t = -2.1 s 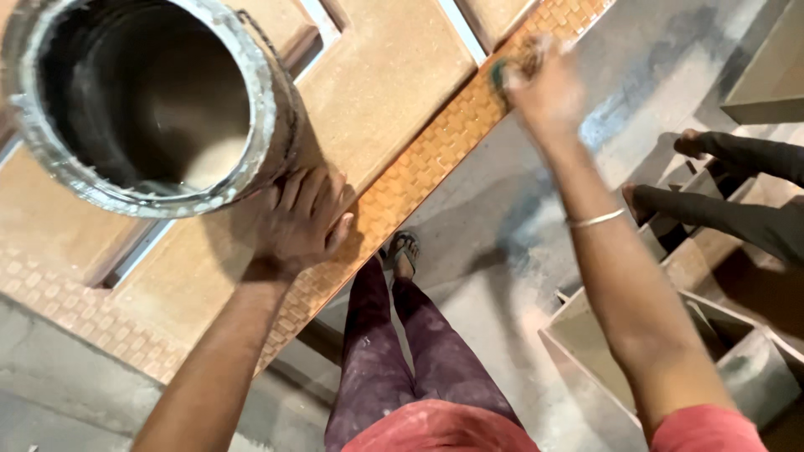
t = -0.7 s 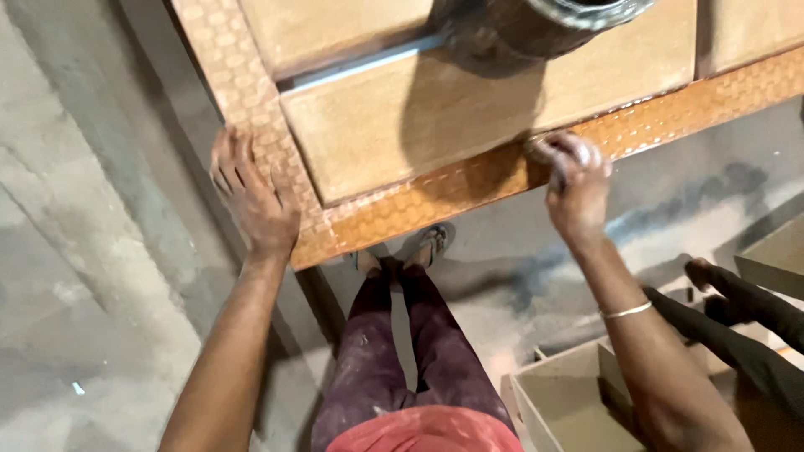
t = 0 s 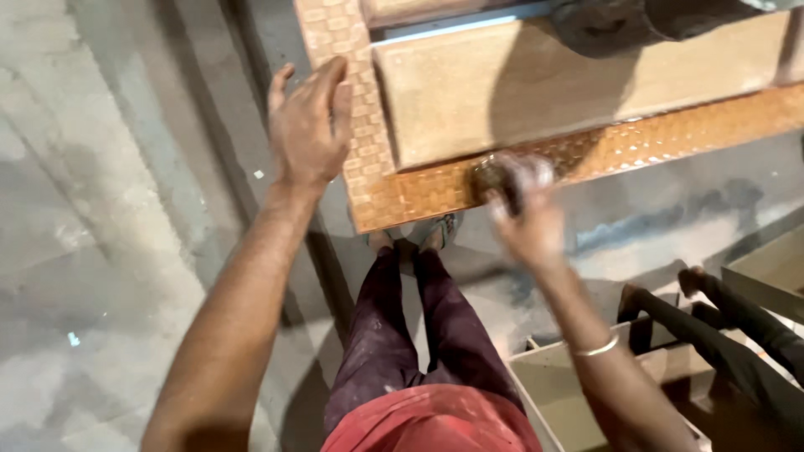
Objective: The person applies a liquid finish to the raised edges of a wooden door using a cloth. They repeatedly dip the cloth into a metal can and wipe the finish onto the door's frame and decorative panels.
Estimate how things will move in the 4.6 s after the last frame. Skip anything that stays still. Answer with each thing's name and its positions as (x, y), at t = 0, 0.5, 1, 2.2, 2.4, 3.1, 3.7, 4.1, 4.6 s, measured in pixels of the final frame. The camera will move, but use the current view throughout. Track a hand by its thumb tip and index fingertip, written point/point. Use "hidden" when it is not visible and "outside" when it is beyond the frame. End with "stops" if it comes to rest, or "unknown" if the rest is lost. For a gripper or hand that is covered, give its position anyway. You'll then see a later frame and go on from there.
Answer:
stained brown and green cloth wad: (498, 178) (375, 214) (373, 218) (584, 150) (494, 172) (620, 139) (693, 123) (539, 182) (714, 144)
left hand: (344, 83)/(342, 59) (344, 68)/(337, 45) (349, 73)/(341, 52) (357, 87)/(349, 62) (409, 88)/(398, 56) (506, 103)/(505, 73) (499, 121)/(499, 72) (532, 126)/(509, 117) (678, 113)/(691, 84)
right hand: (483, 197)/(488, 162) (379, 211)/(392, 196) (386, 225)/(392, 208) (570, 156)/(585, 140) (512, 177)/(511, 165) (619, 170)/(596, 145) (676, 162)/(677, 119) (558, 218)/(543, 188) (730, 140)/(750, 130)

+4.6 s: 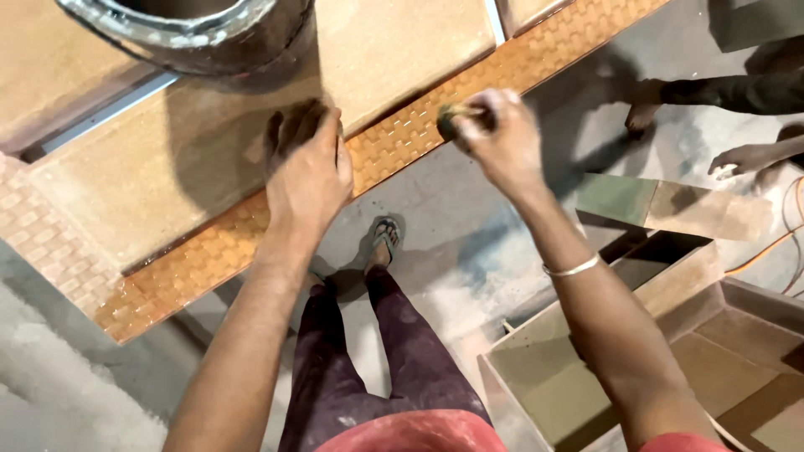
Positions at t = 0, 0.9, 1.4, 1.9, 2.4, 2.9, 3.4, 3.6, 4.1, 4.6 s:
stained brown and green cloth wad: (462, 122) (383, 161) (378, 158) (456, 97) (533, 56) (486, 76) (244, 287) (130, 359) (223, 382) (146, 345)
left hand: (339, 130)/(332, 99) (342, 139)/(334, 91) (344, 135)/(334, 93) (351, 150)/(339, 104) (334, 150)/(327, 101) (315, 144)/(320, 99) (295, 172)/(295, 134) (169, 218)/(185, 188) (147, 253)/(176, 225) (157, 224)/(200, 203)
right hand: (473, 114)/(487, 97) (402, 153)/(394, 141) (401, 151)/(398, 141) (462, 141)/(460, 106) (531, 88)/(529, 48) (489, 118)/(470, 71) (223, 312)/(222, 295) (153, 367)/(127, 350) (226, 424)/(250, 338) (168, 385)/(204, 298)

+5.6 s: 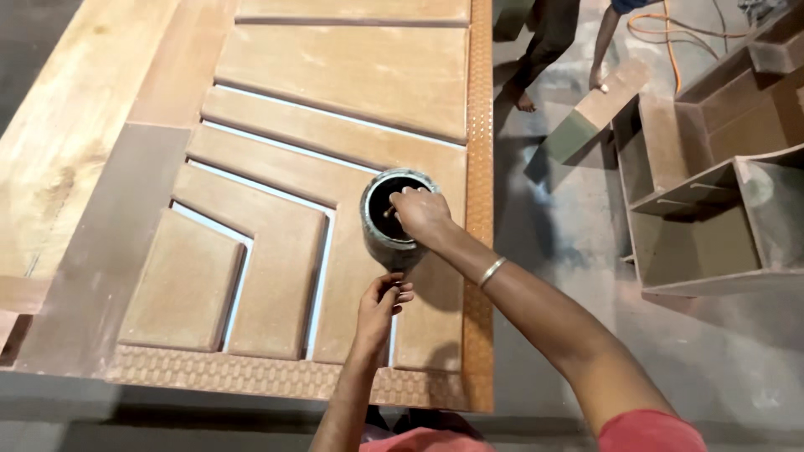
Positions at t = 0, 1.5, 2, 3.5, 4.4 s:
stained brown and green cloth wad: (396, 206) (420, 318) (470, 438) (450, 429) (477, 430)
left hand: (395, 287)/(401, 276) (363, 331)/(375, 329) (440, 377)/(451, 377) (396, 403)/(423, 390) (408, 413)/(425, 401)
right hand: (402, 214)/(399, 207) (437, 321)/(437, 304) (490, 438)/(483, 420) (446, 429)/(460, 429) (472, 427)/(491, 430)

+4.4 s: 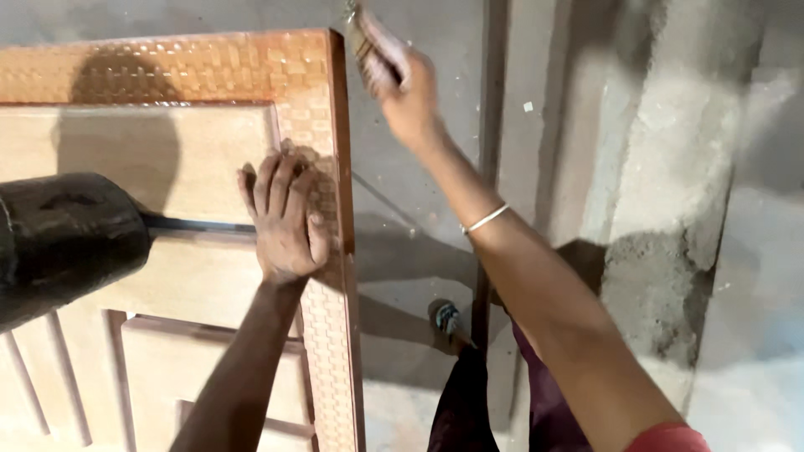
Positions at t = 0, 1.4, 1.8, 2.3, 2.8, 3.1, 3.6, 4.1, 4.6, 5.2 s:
stained brown and green cloth wad: (371, 50) (371, 450) outside outside outside (379, 326) (365, 439) (363, 131) (357, 201) (373, 131)
left hand: (316, 209)/(309, 170) (324, 427)/(331, 403) (335, 413)/(333, 402) (324, 413)/(329, 403) (319, 415)/(320, 409) (321, 415)/(318, 407) (322, 430)/(312, 411) (294, 245)/(271, 219) (309, 256)/(279, 212) (312, 253)/(279, 211)
right hand: (370, 62)/(362, 20) outside outside outside outside (373, 323)/(387, 318) (358, 426)/(372, 418) (343, 118)/(358, 99) (354, 194)/(363, 183) (360, 116)/(371, 99)

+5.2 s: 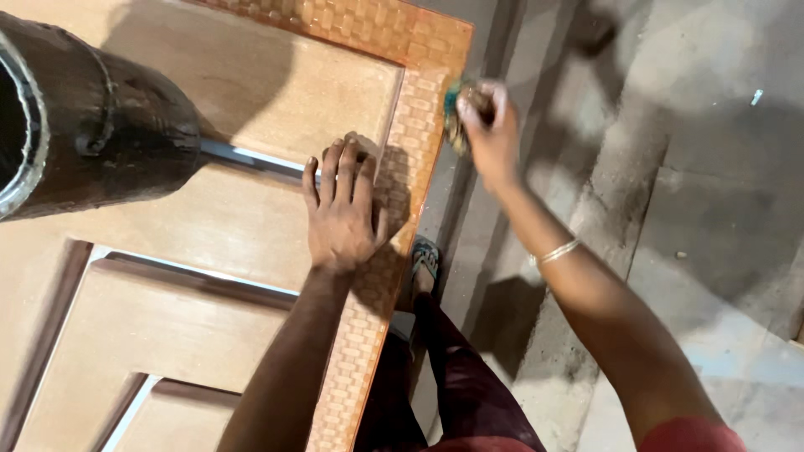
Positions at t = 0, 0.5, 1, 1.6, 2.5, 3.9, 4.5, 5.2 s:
stained brown and green cloth wad: (466, 113) (425, 119) (419, 44) (421, 92) (394, 172) (383, 205) (382, 209) (389, 246)
left hand: (382, 208)/(367, 158) (363, 194)/(347, 150) (349, 193)/(328, 148) (352, 194)/(332, 149) (346, 192)/(327, 150) (307, 260)/(288, 231) (297, 315)/(274, 281) (307, 318)/(286, 285)
right hand: (463, 96)/(475, 86) (440, 123)/(445, 101) (423, 65)/(418, 38) (440, 122)/(416, 99) (392, 162)/(401, 144) (405, 216)/(377, 208) (396, 230)/(366, 212) (395, 260)/(369, 241)

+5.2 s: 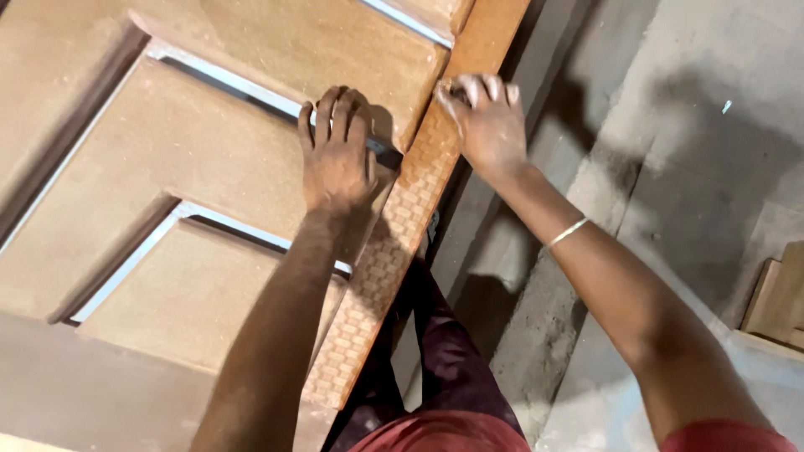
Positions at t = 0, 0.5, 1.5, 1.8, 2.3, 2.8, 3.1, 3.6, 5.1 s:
stained brown and green cloth wad: (462, 94) (402, 233) (409, 202) (374, 285) outside outside outside outside (325, 364)
left hand: (371, 150)/(362, 103) (350, 134)/(344, 100) (314, 268)/(308, 224) (312, 275)/(307, 230) (333, 179)/(313, 133) (342, 142)/(313, 103) (338, 138)/(305, 104) (335, 144)/(305, 100) (279, 292)/(259, 250)
right hand: (464, 111)/(443, 86) (407, 261)/(378, 240) (418, 216)/(395, 194) (434, 231)/(397, 216) outside outside outside outside (333, 371)/(313, 369)

